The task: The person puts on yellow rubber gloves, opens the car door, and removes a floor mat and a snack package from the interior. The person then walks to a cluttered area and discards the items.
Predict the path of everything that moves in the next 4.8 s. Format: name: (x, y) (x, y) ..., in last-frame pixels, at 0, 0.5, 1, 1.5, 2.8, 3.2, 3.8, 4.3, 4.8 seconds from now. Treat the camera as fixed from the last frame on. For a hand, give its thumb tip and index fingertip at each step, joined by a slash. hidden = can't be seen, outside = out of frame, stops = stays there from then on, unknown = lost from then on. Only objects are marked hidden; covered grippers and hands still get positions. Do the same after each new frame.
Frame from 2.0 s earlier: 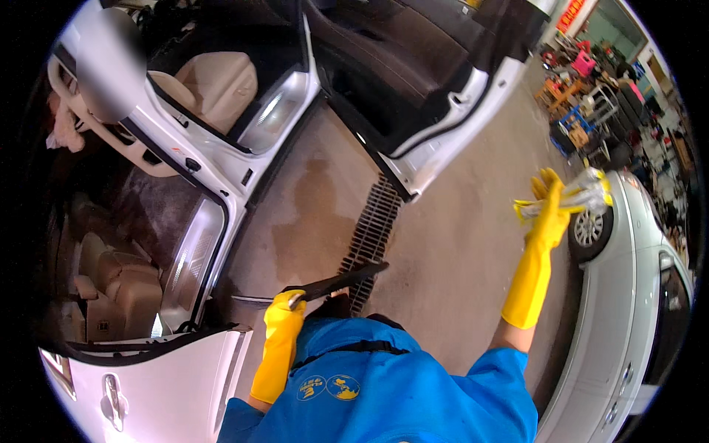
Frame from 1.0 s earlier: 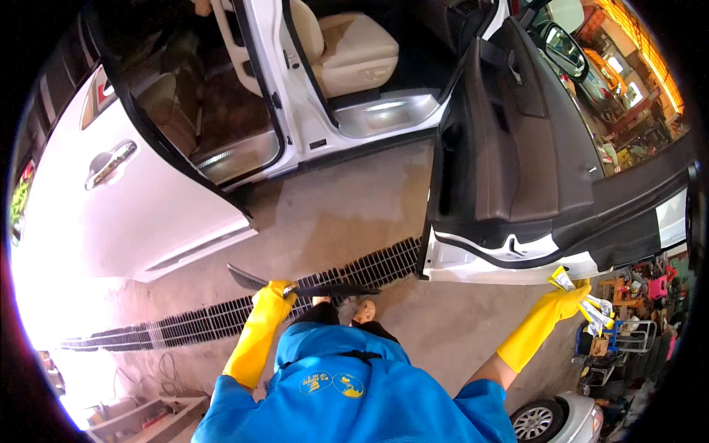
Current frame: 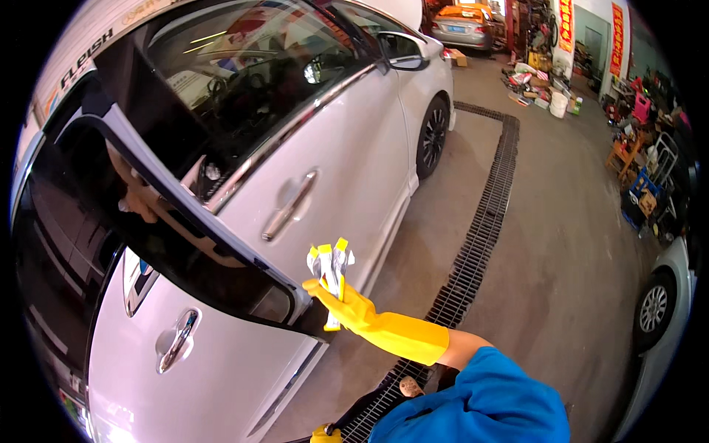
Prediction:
black car floor mat: (352, 414) (392, 373) (478, 239) (511, 158) (503, 77) (495, 62) (479, 45) (439, 97) (439, 97)
bunch of yellow and white snack wrappers: (331, 277) (510, 277) (576, 231) (583, 182) (544, 80) (539, 76) (515, 52) (509, 51) (499, 46)
black and silver car key fob: (330, 429) (368, 384) (449, 240) (497, 154) (494, 72) (483, 55) (468, 38) (448, 41) (467, 60)
left hand: (335, 428)/(335, 428) (376, 385)/(368, 382) (456, 245)/(452, 239) (501, 156)/(497, 153) (495, 72)/(492, 72) (485, 55)/(482, 56) (471, 40)/(469, 40) (449, 41)/(448, 41) (469, 60)/(468, 61)
right hand: (322, 289)/(314, 283) (499, 281)/(495, 278) (568, 230)/(563, 231) (577, 180)/(573, 182) (540, 78)/(539, 80) (536, 74)/(535, 77) (512, 51)/(511, 53) (506, 51)/(506, 53) (497, 45)/(497, 47)

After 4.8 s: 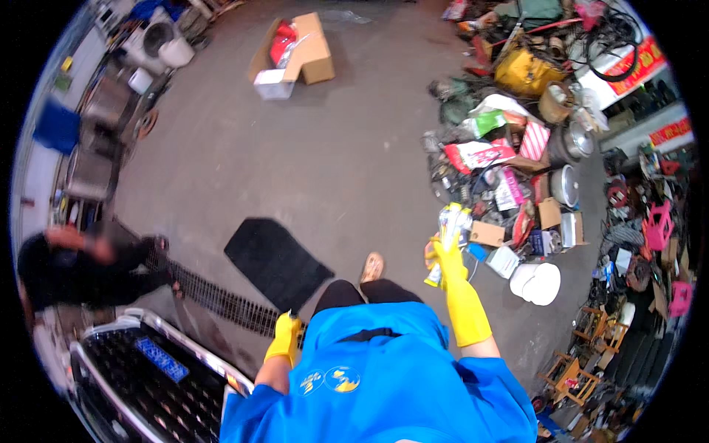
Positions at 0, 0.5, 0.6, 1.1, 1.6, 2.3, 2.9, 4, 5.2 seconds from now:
bunch of yellow and white snack wrappers: (449, 238) (442, 112) (451, 98) (457, 23) (466, 14) (481, 27) (485, 53) (481, 42) hidden
black and silver car key fob: (292, 315) (293, 205) (293, 168) (330, 63) (347, 37) outside (405, 2) (422, 4) (408, 60)
left hand: (298, 316)/(295, 318) (300, 205)/(294, 211) (299, 170)/(297, 176) (333, 66)/(331, 70) (352, 38)/(349, 40) outside (409, 3)/(404, 6) (429, 5)/(426, 9) (411, 55)/(414, 57)
right hand: (434, 244)/(434, 240) (431, 112)/(439, 123) (439, 95)/(442, 104) (454, 21)/(448, 23) (462, 12)/(460, 15) (476, 28)/(476, 31) (479, 57)/(479, 61) (461, 39)/(465, 45) (372, 13)/(373, 14)

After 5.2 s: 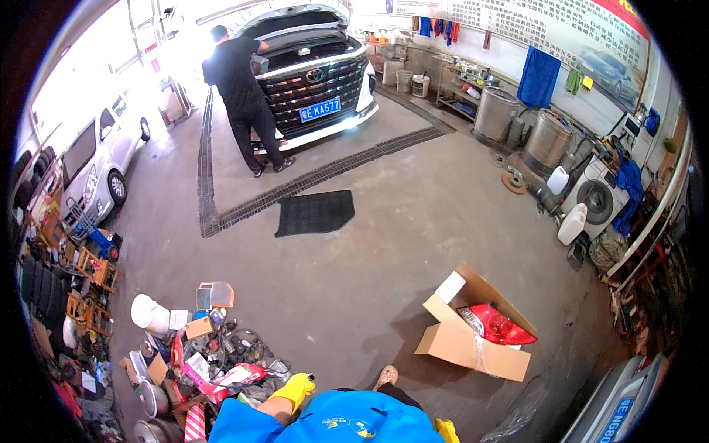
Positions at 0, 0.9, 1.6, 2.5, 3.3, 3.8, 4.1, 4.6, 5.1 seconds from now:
black and silver car key fob: (310, 378) (317, 257) (362, 167) (385, 114) (384, 84) (395, 55) (385, 48) (375, 44) (358, 39)
left hand: (312, 387)/(310, 388) (320, 261)/(315, 262) (365, 167)/(362, 171) (386, 114)/(384, 116) (387, 84)/(385, 85) (397, 54)/(396, 55) (388, 47)/(387, 48) (376, 43)/(376, 44) (359, 36)/(358, 36)
right hand: (435, 420)/(437, 424) (425, 274)/(426, 280) (440, 174)/(443, 178) (443, 137)/(445, 141) (419, 86)/(420, 89) (398, 53)/(396, 55) (382, 45)/(379, 47) (370, 41)/(367, 43) (360, 40)/(358, 42)

